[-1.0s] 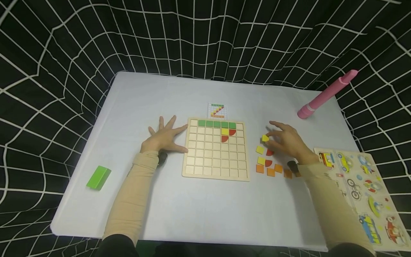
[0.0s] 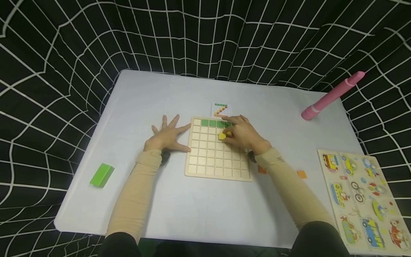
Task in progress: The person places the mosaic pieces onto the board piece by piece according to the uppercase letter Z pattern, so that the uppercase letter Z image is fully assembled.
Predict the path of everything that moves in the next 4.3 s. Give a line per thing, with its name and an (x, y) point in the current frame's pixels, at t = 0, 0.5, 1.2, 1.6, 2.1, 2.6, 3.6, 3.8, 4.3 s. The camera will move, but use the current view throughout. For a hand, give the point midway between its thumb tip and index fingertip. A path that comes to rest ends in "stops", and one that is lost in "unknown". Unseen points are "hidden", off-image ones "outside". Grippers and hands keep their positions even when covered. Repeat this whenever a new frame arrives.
red quarter-circle tile: (273, 153) (273, 153) (273, 153) (273, 153) (273, 154) (274, 151) (245, 140) (238, 139) (223, 143)
right hand: (227, 137) (225, 139) (251, 138) (274, 143) (276, 154) (276, 155) (247, 141) (240, 140) (226, 146)

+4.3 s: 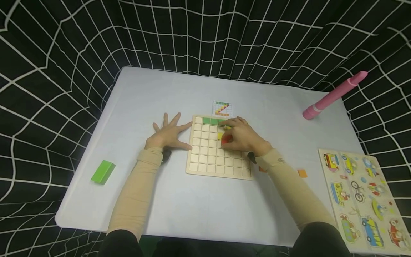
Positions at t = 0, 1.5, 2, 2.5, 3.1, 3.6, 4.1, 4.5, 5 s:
yellow square tile: (264, 149) (264, 149) (264, 149) (264, 149) (263, 147) (255, 145) (235, 143) (220, 141) (213, 142)
right hand: (227, 144) (241, 143) (262, 147) (269, 152) (268, 149) (259, 146) (239, 145) (224, 143) (218, 144)

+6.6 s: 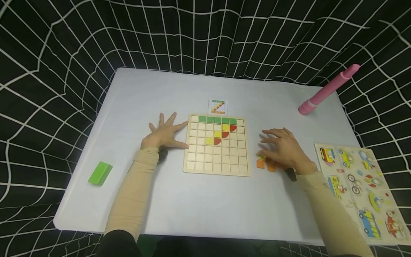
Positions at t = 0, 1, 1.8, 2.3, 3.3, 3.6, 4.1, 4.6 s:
red quarter-circle tile: hidden (270, 155) (256, 144) (226, 142) (210, 148) stops
right hand: (264, 149) (272, 158) (257, 146) (228, 145) (213, 150) (218, 148) (247, 149) (269, 156)

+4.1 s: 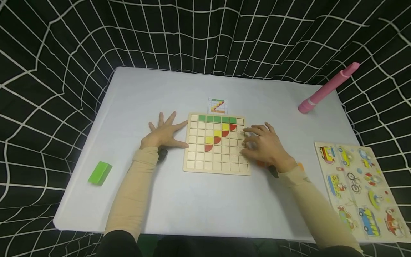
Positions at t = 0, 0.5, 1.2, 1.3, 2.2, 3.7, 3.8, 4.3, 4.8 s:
yellow square tile: (262, 155) (262, 155) (263, 153) (263, 152) (218, 144) (200, 147) stops
right hand: (247, 148) (269, 155) (268, 155) (268, 155) (222, 146) (210, 145) (216, 143) (260, 146) (266, 163)

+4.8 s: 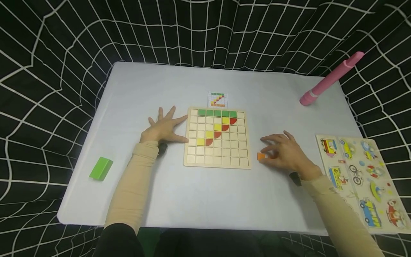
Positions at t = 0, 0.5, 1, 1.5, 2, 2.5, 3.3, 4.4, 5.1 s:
orange square tile: (261, 156) (261, 154) (239, 145) (207, 146) (201, 149) stops
orange square tile: (271, 159) (271, 159) (271, 159) (271, 159) (271, 159) (271, 159) hidden (270, 155) (228, 145)
right hand: (266, 156) (266, 155) (242, 146) (211, 147) (205, 150) (206, 150) (251, 146) (275, 157) (232, 146)

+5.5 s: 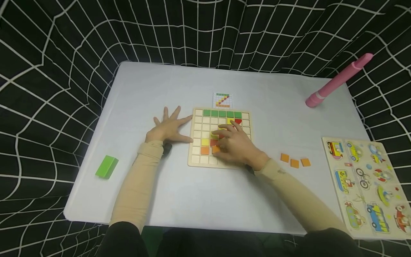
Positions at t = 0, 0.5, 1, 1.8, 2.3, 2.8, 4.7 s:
orange square tile: (284, 158) (284, 158) (284, 158) (284, 158) (284, 158) (286, 157) (225, 151)
right hand: (221, 152) (219, 152) (219, 152) (244, 146) (280, 156) (291, 159) (229, 153)

